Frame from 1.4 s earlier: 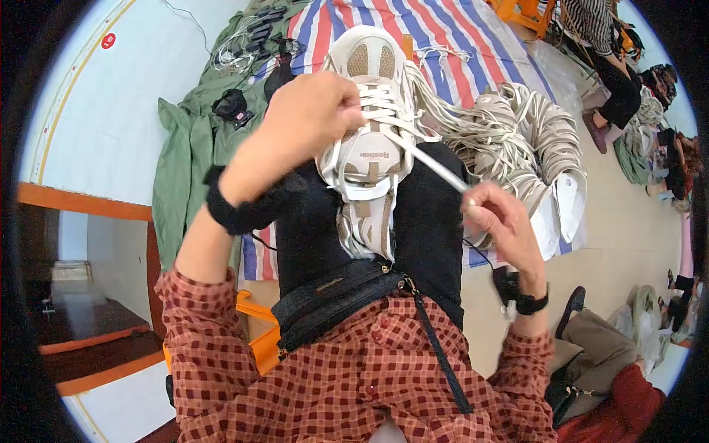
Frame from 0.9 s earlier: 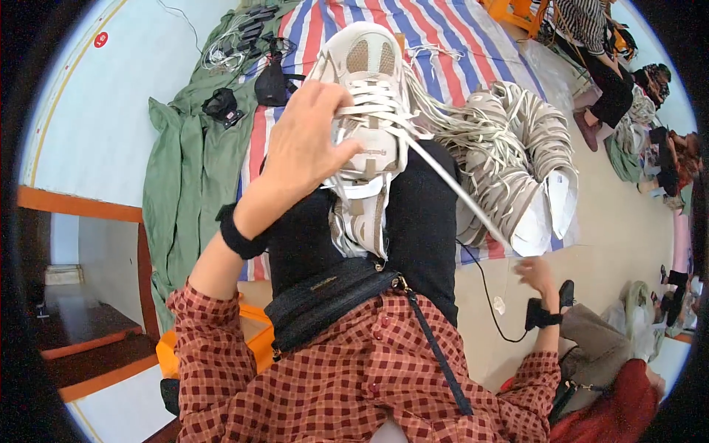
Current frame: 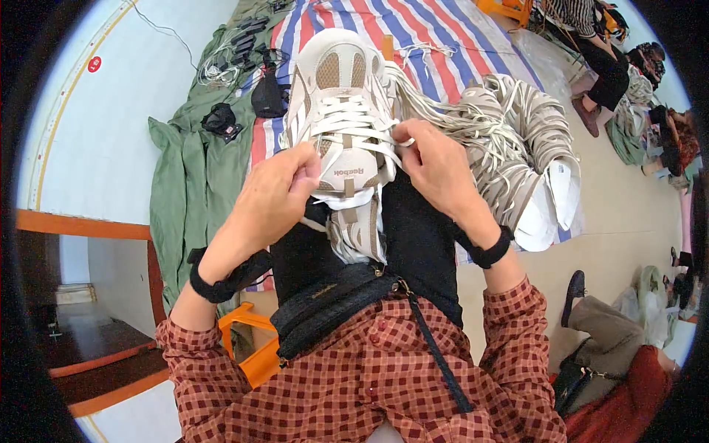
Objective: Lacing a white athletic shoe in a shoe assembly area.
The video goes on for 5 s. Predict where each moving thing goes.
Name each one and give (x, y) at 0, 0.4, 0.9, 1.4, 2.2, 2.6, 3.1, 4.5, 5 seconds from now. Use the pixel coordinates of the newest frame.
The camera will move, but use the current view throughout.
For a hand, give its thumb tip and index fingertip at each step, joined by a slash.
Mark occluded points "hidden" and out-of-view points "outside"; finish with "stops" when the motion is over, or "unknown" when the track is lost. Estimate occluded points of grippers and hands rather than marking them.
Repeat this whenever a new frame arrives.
white flat shoelace: (349, 125) (346, 126) (351, 122) (345, 127) (341, 118) (365, 128) (354, 124) (343, 125) (347, 124)
left hand: (310, 180)/(303, 179) (165, 230)/(164, 227) (173, 208)/(170, 201) (301, 152)/(311, 135) (325, 163)/(322, 138) (356, 136)/(354, 127) (339, 136)/(336, 113) (280, 201)/(279, 214) (319, 138)/(319, 129)
right hand: (405, 145)/(404, 134) (415, 118)/(414, 107) (384, 154)/(396, 132) (400, 158)/(403, 132) (375, 142)/(375, 138) (391, 135)/(383, 143) (381, 134)/(373, 122) (390, 126)/(395, 134) (386, 140)/(397, 159)

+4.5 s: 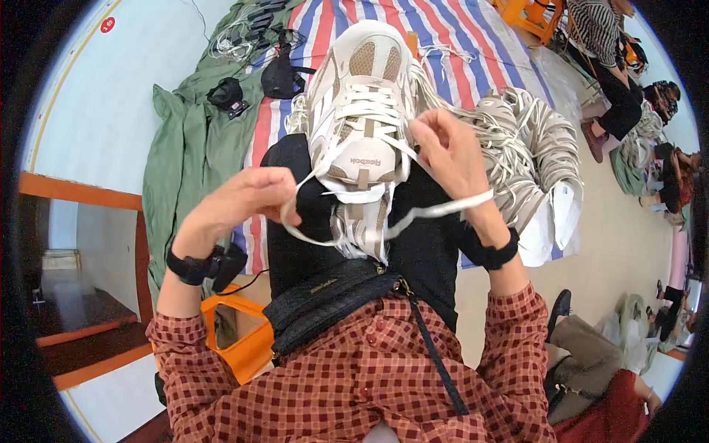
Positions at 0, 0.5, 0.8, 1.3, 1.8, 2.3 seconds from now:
left hand: (292, 187)/(288, 201) (342, 127)/(345, 117) (348, 130)/(348, 122) (338, 174)/(353, 155) (356, 146)/(359, 129) (304, 132)/(309, 130)
right hand: (416, 125)/(418, 133) (411, 139)/(416, 160) (405, 161)/(406, 177) (440, 191)/(422, 163) (464, 178)/(450, 157) (480, 197)/(471, 185)

